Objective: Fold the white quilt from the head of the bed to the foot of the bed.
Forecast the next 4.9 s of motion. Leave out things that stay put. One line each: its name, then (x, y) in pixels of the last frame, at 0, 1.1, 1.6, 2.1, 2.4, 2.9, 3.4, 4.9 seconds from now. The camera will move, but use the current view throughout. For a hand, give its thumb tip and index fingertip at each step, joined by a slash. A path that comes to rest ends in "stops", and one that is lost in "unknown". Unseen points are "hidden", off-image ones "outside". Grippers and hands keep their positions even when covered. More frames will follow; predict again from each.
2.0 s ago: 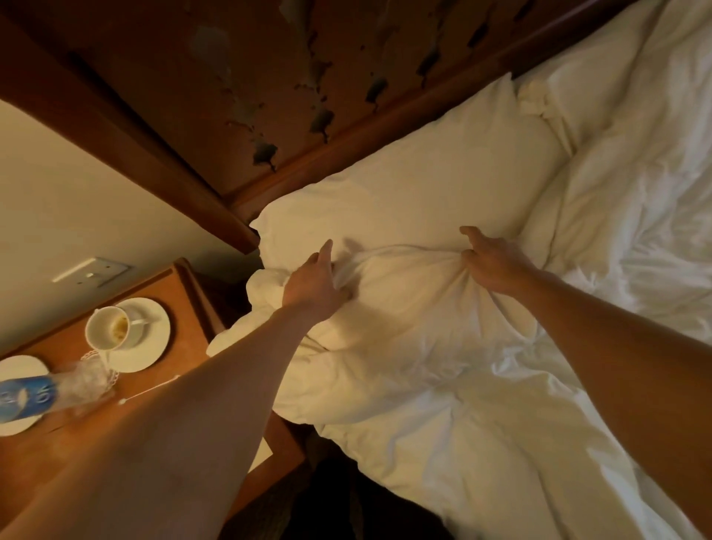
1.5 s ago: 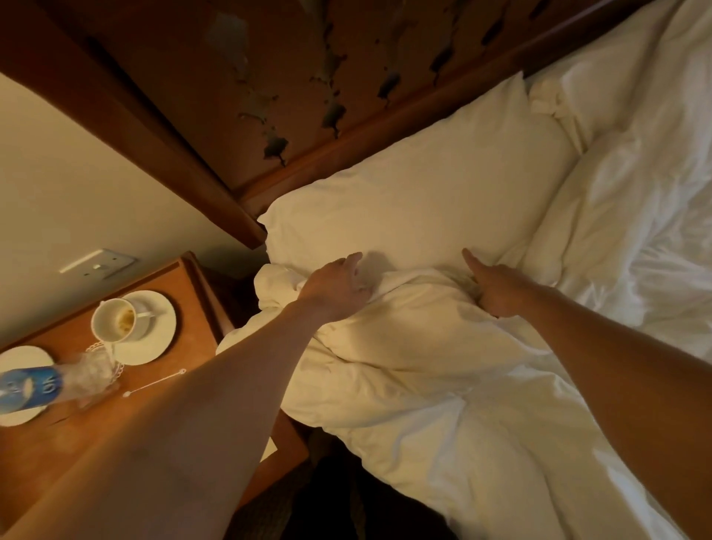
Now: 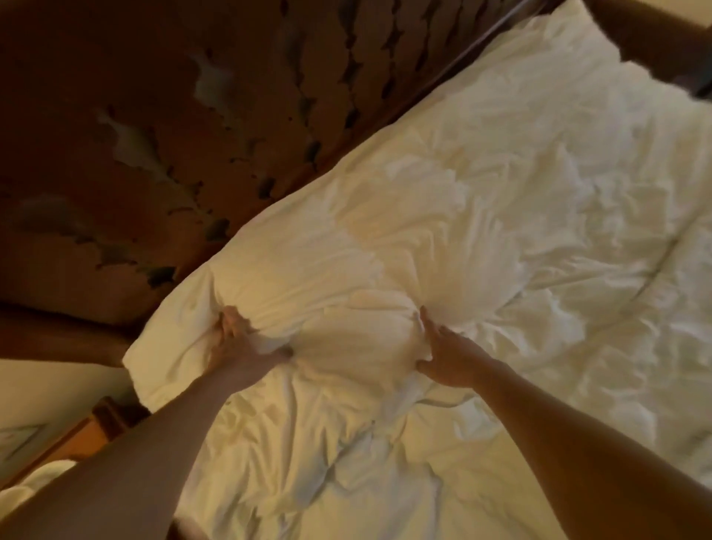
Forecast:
white quilt: (467, 278) (452, 245) (469, 247) (497, 279) (528, 311) (540, 360) (511, 446) outside
left hand: (296, 351)/(229, 307) (385, 221)/(382, 190) (410, 203)/(405, 174) (449, 215)/(446, 186) (493, 359)/(491, 324) (525, 434)/(510, 383) outside outside
right hand: (413, 362)/(422, 304) (421, 224)/(444, 201) (450, 237)/(476, 219) (527, 282)/(543, 265) (550, 364)/(575, 344) (602, 462)/(621, 434) outside outside

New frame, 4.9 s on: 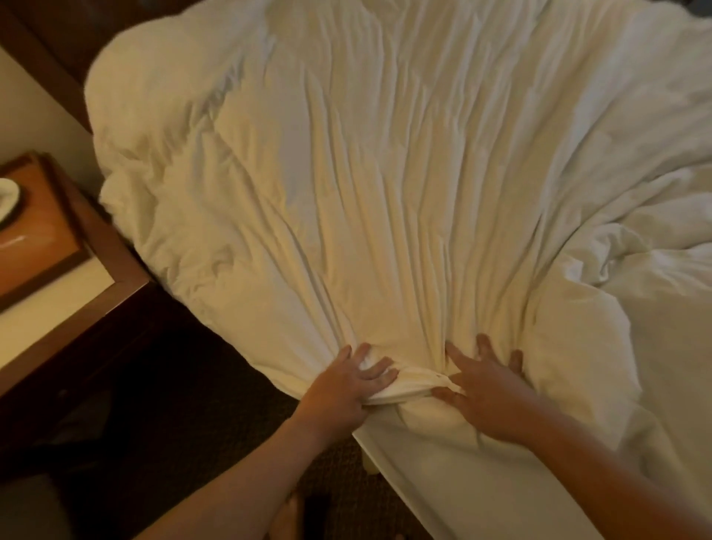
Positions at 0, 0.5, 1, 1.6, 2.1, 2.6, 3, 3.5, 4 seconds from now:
white quilt: (434, 189) (378, 172) (253, 160) (241, 188) (245, 200) (218, 140) (225, 149) (179, 130) (221, 132)
left hand: (369, 397)/(395, 369) (306, 335)/(287, 292) (205, 255)/(196, 260) (206, 300)/(201, 310) (232, 293)/(218, 300) (164, 197)/(151, 197) (156, 192)/(167, 219) (107, 165)/(93, 181) (124, 157)/(149, 176)
right hand: (425, 381)/(440, 376) (340, 327)/(355, 291) (205, 248)/(198, 217) (216, 258)/(206, 229) (224, 272)/(211, 244) (172, 175)/(160, 143) (184, 170)/(174, 136) (136, 122)/(126, 90) (146, 122)/(146, 94)

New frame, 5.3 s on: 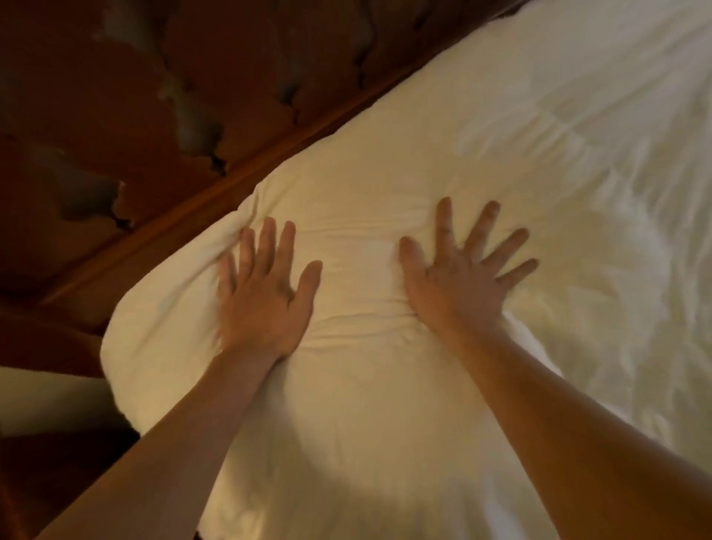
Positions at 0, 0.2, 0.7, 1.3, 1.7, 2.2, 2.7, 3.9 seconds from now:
white quilt: (456, 289) (533, 257) (597, 237) (626, 260) outside outside outside outside
left hand: (317, 266)/(291, 224) (314, 245)/(289, 227) (528, 152)/(502, 114) (521, 164)/(491, 128) outside outside/(707, 305) outside (604, 517)/(606, 456)
right hand: (406, 243)/(447, 206) (437, 227)/(464, 193) (640, 233)/(662, 203) (637, 267)/(656, 239) outside outside outside (639, 509)/(650, 455)

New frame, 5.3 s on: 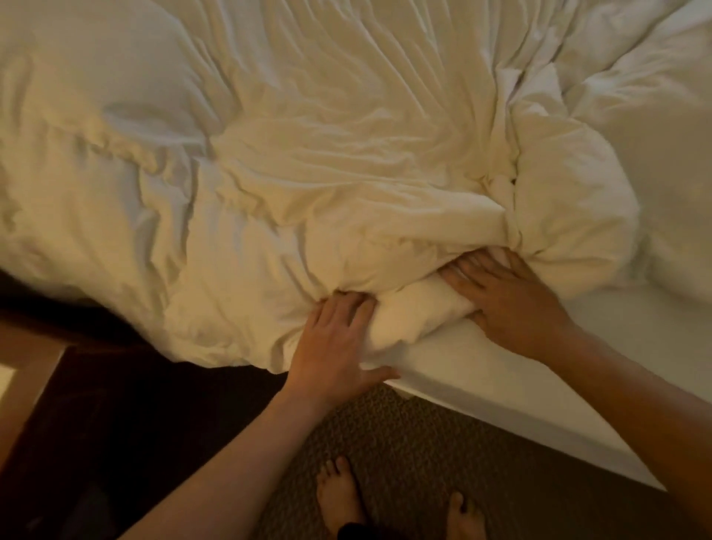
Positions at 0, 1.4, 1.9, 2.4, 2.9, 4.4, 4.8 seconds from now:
white quilt: (345, 145) (386, 171) (504, 149) (549, 173) (651, 210) outside (636, 126)
left hand: (395, 367)/(369, 309) (466, 433)/(486, 380) (666, 431)/(688, 416) (607, 331)/(539, 265) (673, 406)/(651, 348) outside/(685, 279) (621, 262)/(604, 218)
right hand: (474, 313)/(450, 268) (600, 366)/(536, 346) outside (640, 283)/(633, 231) outside outside outside/(707, 178)

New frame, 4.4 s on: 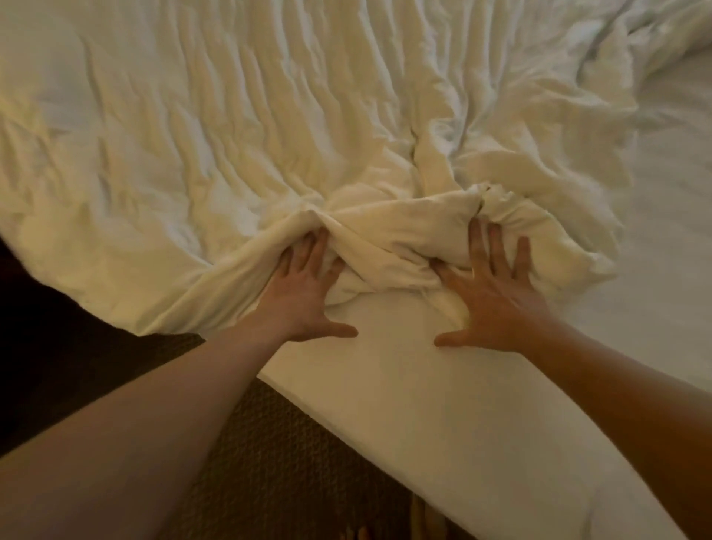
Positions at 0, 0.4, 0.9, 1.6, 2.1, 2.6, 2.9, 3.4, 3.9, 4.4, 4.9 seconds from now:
white quilt: (323, 139) (319, 121) (259, 13) (408, 96) (449, 218) (450, 220) (433, 219) (441, 223) (508, 166) (533, 206) outside
left hand: (357, 329)/(344, 244) (329, 233)/(325, 197) (281, 213)/(300, 164) (363, 400)/(337, 427) (425, 392)/(414, 345) (413, 345)/(400, 295) (407, 310)/(400, 300) (475, 408)/(461, 397) outside outside outside
right hand: (438, 342)/(436, 250) (433, 197)/(409, 175) (594, 156)/(528, 127) outside (628, 398)/(611, 351) (555, 345)/(553, 300) (545, 342)/(546, 293) (522, 373)/(538, 312) outside/(687, 451) outside outside

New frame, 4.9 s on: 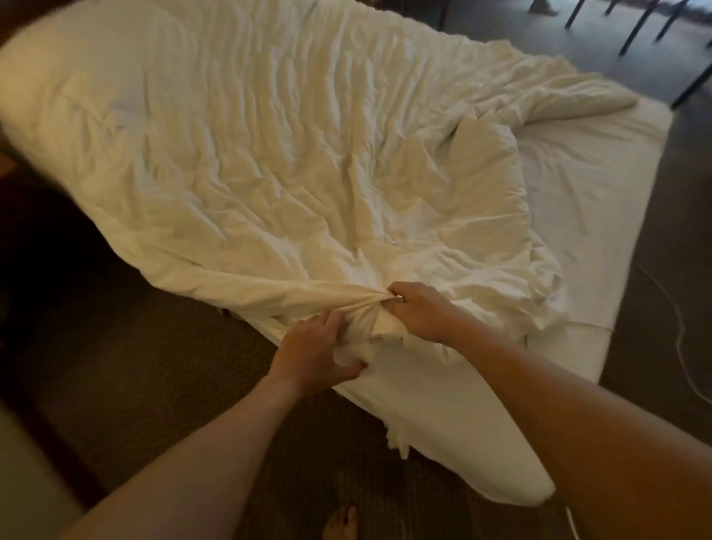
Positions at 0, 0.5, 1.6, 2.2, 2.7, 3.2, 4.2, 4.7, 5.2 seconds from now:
white quilt: (323, 161) (360, 191) (352, 159) (445, 240) (413, 263) (321, 160) stops
left hand: (363, 365)/(340, 337) (372, 344)/(364, 339) (339, 308)/(323, 322) (454, 429)/(425, 451) (465, 513)/(415, 504) (420, 478)/(367, 436) (19, 103)/outside (137, 75)/(141, 61) (253, 94)/(258, 80)
right hand: (386, 298)/(385, 307) (426, 370)/(432, 364) (413, 298)/(403, 286) (480, 413)/(462, 386) (523, 437)/(518, 430) (449, 411)/(426, 365) (62, 88)/(91, 60) (186, 91)/(219, 85) (255, 101)/(278, 94)

